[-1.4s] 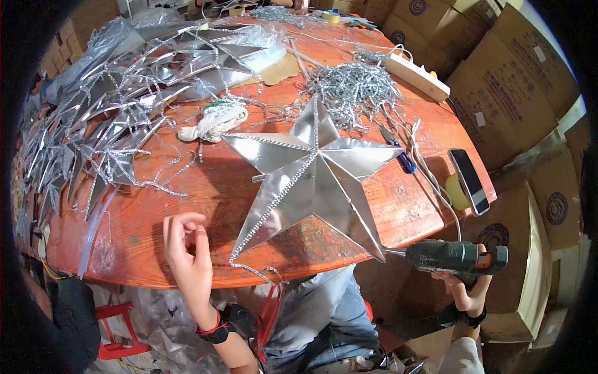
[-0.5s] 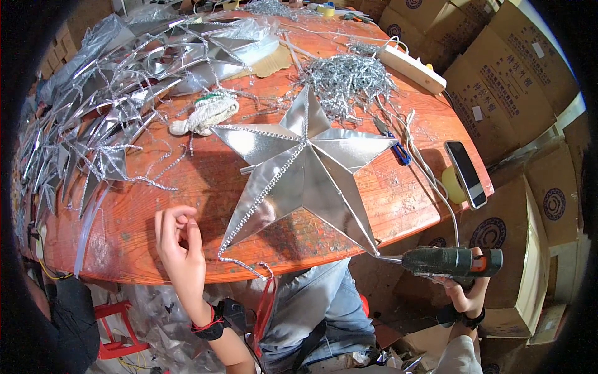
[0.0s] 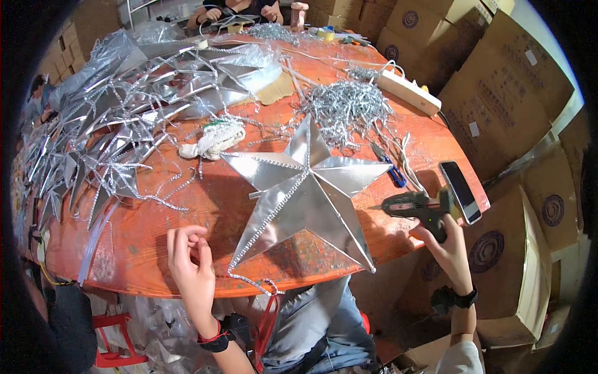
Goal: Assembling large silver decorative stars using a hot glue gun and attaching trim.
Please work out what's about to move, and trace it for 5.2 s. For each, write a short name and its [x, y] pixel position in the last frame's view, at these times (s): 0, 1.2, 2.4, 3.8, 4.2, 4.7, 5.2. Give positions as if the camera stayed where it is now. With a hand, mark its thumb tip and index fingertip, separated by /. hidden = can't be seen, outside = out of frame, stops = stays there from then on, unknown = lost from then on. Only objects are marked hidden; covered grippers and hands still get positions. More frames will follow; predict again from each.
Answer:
dark green hot glue gun: [419, 209] [398, 210] stops
silver beaded trim strand: hidden hidden [399, 351] [408, 341] [396, 340] [366, 335] [336, 327]
left hand: [200, 242]/[201, 235] [207, 242]/[209, 233] outside/[243, 335] [248, 267]/[216, 246] [238, 242]/[223, 230] [192, 292]/[167, 264] [262, 303]/[269, 269]
right hand: [418, 231]/[427, 223] [362, 130]/[358, 126] [433, 328]/[430, 320] [430, 353]/[420, 354] [416, 336]/[412, 336] [395, 332]/[384, 333] [377, 341]/[368, 337]

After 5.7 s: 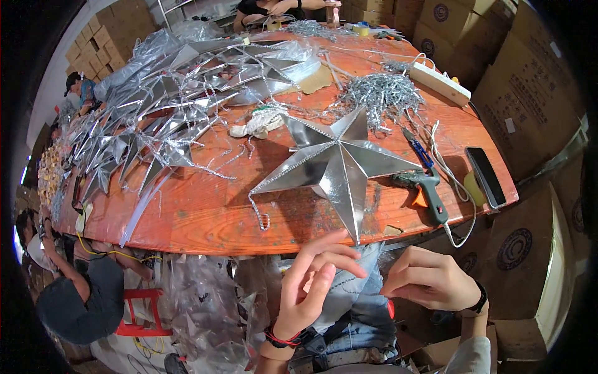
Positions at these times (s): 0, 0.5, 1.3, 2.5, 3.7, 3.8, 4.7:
silver beaded trim strand: [360, 294] [356, 280] [357, 282] [359, 285] [371, 270] [370, 270] [356, 220]
left hand: [332, 264]/[338, 230] [329, 257]/[347, 244] [340, 266]/[319, 214] [376, 288]/[370, 249] [364, 276]/[361, 272] [363, 276]/[361, 272] [358, 304]/[358, 307]
right hand: [392, 300]/[387, 296] [395, 291]/[390, 284] [400, 286]/[394, 280] [389, 280]/[386, 269] [378, 276]/[381, 264] [379, 275]/[381, 264] [355, 151]/[354, 139]

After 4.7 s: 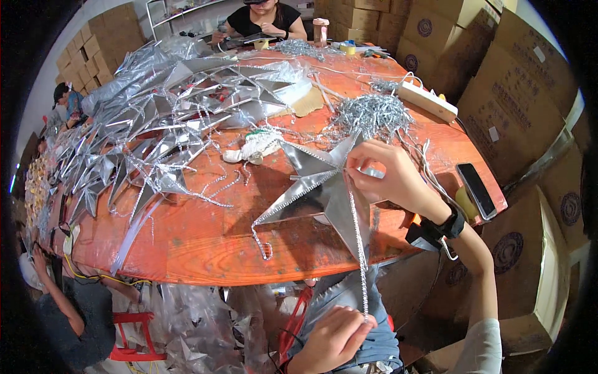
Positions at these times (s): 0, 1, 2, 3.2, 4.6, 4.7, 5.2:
silver beaded trim strand: [360, 245] [365, 241] [363, 242] [360, 243] [295, 217] stops
left hand: [366, 323]/[366, 326] [382, 316]/[386, 316] [380, 322]/[384, 320] [370, 318]/[373, 319] [261, 296]/[267, 289] [237, 289]/[249, 283] [377, 309]/[385, 312]
right hand: [355, 177]/[354, 165] [354, 177]/[353, 168] [355, 186]/[351, 174] [358, 192]/[355, 176] [407, 247]/[409, 234] [416, 232]/[421, 224] [415, 332]/[414, 331]

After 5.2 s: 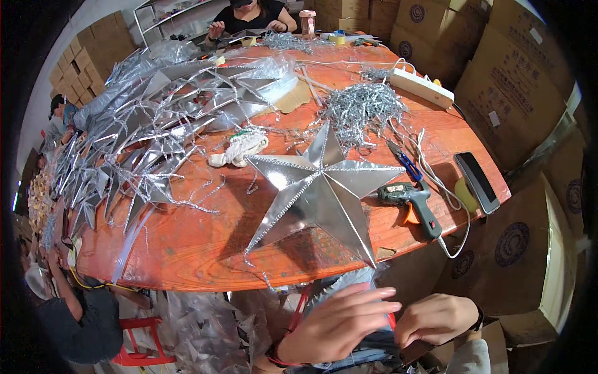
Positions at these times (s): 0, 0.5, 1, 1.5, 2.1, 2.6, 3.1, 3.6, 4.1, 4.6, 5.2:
dark green hot glue gun: [412, 199] [412, 199] [412, 199] [412, 199] [412, 199] [412, 199] [412, 199] [412, 199] [421, 191] [446, 196] [404, 183]
left hand: [365, 318]/[374, 321] [271, 303]/[278, 292] [216, 226]/[224, 209] [225, 232]/[234, 217] [229, 229]/[235, 214] [229, 229]/[231, 214] [221, 229]/[227, 215] [221, 235]/[225, 218] [230, 234]/[225, 217] [218, 233]/[212, 222] [219, 238]/[215, 227]
right hand: [408, 339]/[407, 338] [442, 254]/[444, 257] [456, 215]/[452, 217] [437, 215]/[439, 213] [429, 226]/[435, 227] [446, 209]/[446, 208] [455, 208]/[452, 214] [447, 206]/[448, 206] [434, 215]/[442, 204] [443, 227]/[448, 207] [403, 211]/[407, 196]

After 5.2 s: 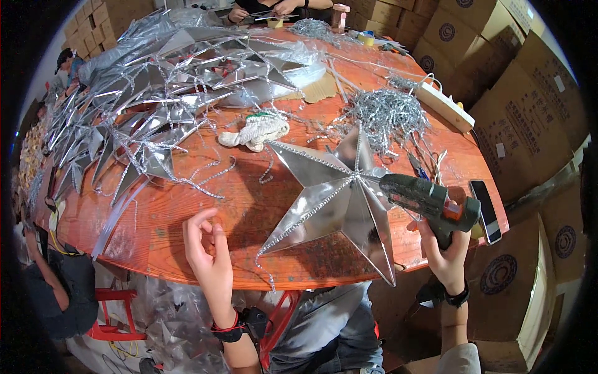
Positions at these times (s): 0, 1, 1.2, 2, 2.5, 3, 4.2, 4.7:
dark green hot glue gun: [430, 204] [442, 254] [442, 254] [451, 289] [454, 292] [453, 270] [423, 224] [423, 224]
left hand: [216, 228]/[213, 216] [213, 230]/[211, 216] [213, 231]/[211, 214] [208, 228]/[207, 211] [206, 227]/[206, 211] [206, 226]/[206, 210] [215, 229]/[211, 213] [214, 229]/[202, 209]
right hand: [417, 229]/[424, 215] [431, 275]/[442, 255] [430, 274]/[442, 256] [444, 304]/[452, 286] [444, 308]/[455, 284] [444, 285]/[452, 268] [409, 131]/[412, 133] [397, 122]/[397, 120]

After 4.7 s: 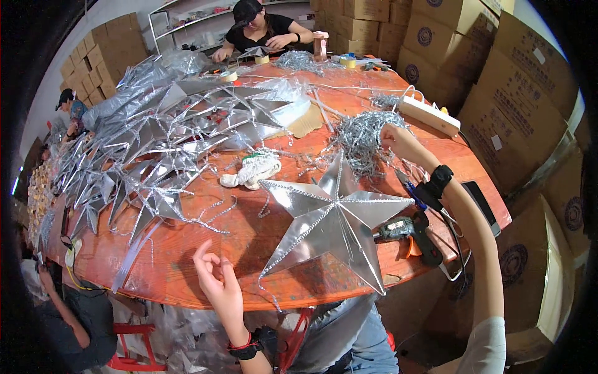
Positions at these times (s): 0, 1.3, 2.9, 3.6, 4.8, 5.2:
silver beaded trim strand: hidden [471, 111] [380, 333] [383, 324] [374, 267] [372, 268]
left hand: [223, 260]/[211, 243] [221, 261]/[214, 245] [377, 332]/[382, 323] [371, 326]/[373, 321] [404, 335]/[403, 333] [402, 335]/[401, 332]
right hand: [382, 141]/[383, 139] [474, 87]/[469, 77] [381, 335]/[373, 328] [385, 330]/[392, 321] [351, 206]/[348, 193] [349, 205]/[345, 196]

